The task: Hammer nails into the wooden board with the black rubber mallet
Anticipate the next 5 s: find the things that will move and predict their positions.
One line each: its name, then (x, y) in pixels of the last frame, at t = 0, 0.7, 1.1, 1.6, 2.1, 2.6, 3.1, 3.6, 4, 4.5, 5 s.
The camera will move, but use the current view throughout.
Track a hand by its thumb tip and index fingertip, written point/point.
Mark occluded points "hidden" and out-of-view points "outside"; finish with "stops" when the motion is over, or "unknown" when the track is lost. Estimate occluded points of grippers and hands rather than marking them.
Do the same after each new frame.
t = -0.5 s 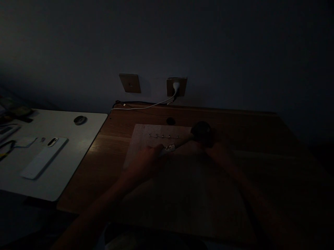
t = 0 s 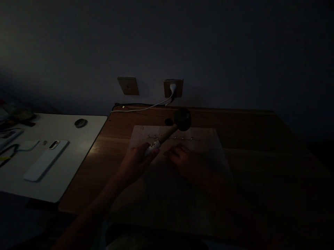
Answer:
black rubber mallet with pale handle: (164, 137) (160, 143) (156, 143) (159, 143) (186, 141) (184, 152) (187, 181) (192, 176) stops
light wooden board: (178, 175) (178, 175) (178, 175) (178, 175) (178, 175) (178, 175) (178, 175) (175, 173) (230, 177) (267, 179) (228, 173)
left hand: (158, 150)/(151, 158) (152, 156)/(148, 163) (150, 156)/(145, 163) (153, 156)/(148, 163) (176, 152)/(168, 157) (167, 167)/(168, 166) (164, 195)/(169, 188) (130, 170)/(129, 157) (185, 181)/(180, 159) (229, 205)/(232, 184) (179, 187)/(188, 172)
right hand: (175, 158)/(165, 157) (205, 140)/(201, 136) (203, 139)/(200, 137) (202, 140)/(198, 136) unknown

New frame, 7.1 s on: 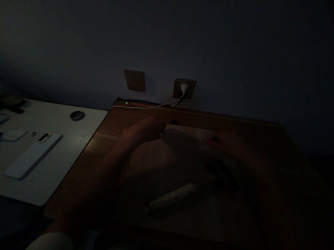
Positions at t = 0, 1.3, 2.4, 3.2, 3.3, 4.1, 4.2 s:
left hand: (156, 133)/(161, 134) (163, 132)/(164, 136) (174, 118)/(173, 122) (169, 134)/(170, 135) (170, 133)/(169, 134) (177, 132)/(177, 134) (176, 136)/(178, 135)
right hand: (209, 141)/(208, 144) (200, 133)/(199, 132) (195, 139)/(193, 139) (202, 128)/(208, 137) (196, 131)/(202, 137) (187, 135)/(187, 138) (187, 137)/(186, 139)

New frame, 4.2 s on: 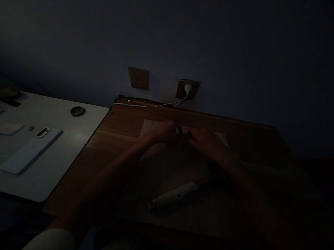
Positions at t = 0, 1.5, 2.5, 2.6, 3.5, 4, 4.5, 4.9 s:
light wooden board: (184, 173) (184, 173) (184, 173) (184, 173) (162, 168) (121, 160) (147, 166) (193, 182)
bunch of small metal nails: hidden (196, 146) (192, 161) (197, 171) stops
left hand: (178, 136)/(180, 135) (204, 131)/(203, 143) (190, 161)/(200, 160) (185, 157)/(192, 151) (111, 159)/(113, 158) (70, 148)/(72, 150) (100, 157)/(101, 157) (141, 181)/(144, 177)
right hand: (188, 137)/(187, 139) (209, 139)/(203, 131) (238, 165)/(237, 161) (239, 171)/(237, 168) (216, 187)/(217, 185) (169, 180)/(170, 175) (201, 177)/(203, 179) (256, 201)/(253, 203)

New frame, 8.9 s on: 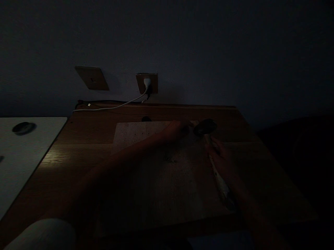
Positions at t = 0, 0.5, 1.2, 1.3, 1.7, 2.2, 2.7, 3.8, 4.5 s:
black rubber mallet with pale handle: (212, 157) (211, 156) (212, 165) (212, 165) (212, 165) (215, 166) (217, 152) (214, 167) (211, 166)
left hand: (184, 132)/(192, 128) (185, 132)/(192, 123) (164, 148)/(167, 146) (164, 148)/(167, 148) (174, 132)/(176, 134) (175, 131)/(177, 135) (174, 131)/(184, 124) (165, 150)/(169, 153) (167, 132)/(172, 131)
right hand: (204, 142)/(204, 137) (199, 141)/(200, 135) (202, 153)/(203, 147) (203, 153)/(203, 147) (204, 153)/(204, 148) (202, 152)/(199, 152) (201, 139)/(204, 146) (199, 155)/(200, 154) (197, 155)/(198, 153)

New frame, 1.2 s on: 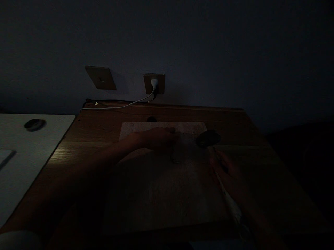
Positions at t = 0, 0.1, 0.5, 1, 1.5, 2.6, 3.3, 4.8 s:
black rubber mallet with pale handle: (217, 168) (217, 168) (217, 168) (220, 169) (222, 155) (217, 170) (214, 169) (211, 174)
left hand: (169, 149)/(172, 147) (170, 149)/(172, 149) (179, 133)/(181, 135) (181, 133)/(182, 136) (180, 132)/(190, 126) (170, 151)/(174, 154) (172, 133)/(177, 132) (171, 161)/(172, 167)
right hand: (209, 156)/(209, 149) (209, 156)/(209, 149) (210, 156)/(210, 151) (208, 155)/(205, 154) (208, 141)/(211, 149) (205, 158)/(205, 156) (204, 157)/(203, 156) (200, 160)/(198, 158)

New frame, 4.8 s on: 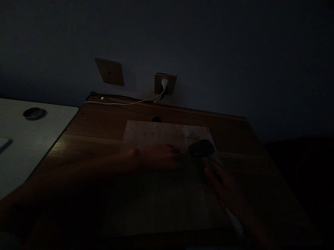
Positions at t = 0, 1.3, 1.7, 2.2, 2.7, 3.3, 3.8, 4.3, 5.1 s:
black rubber mallet with pale handle: (214, 180) (214, 179) (211, 168) (211, 175) (211, 180) (211, 181) (209, 177) (191, 150) (211, 181)
left hand: (175, 164)/(176, 170) (170, 135)/(175, 136) (169, 135)/(177, 132) (170, 136)/(177, 126) (178, 178)/(176, 177) (163, 134)/(167, 134) (164, 135)/(167, 136) (163, 136)/(170, 126) (175, 163)/(180, 166)
right hand: (204, 166)/(201, 162) (204, 166)/(202, 164) (198, 155)/(197, 154) unknown

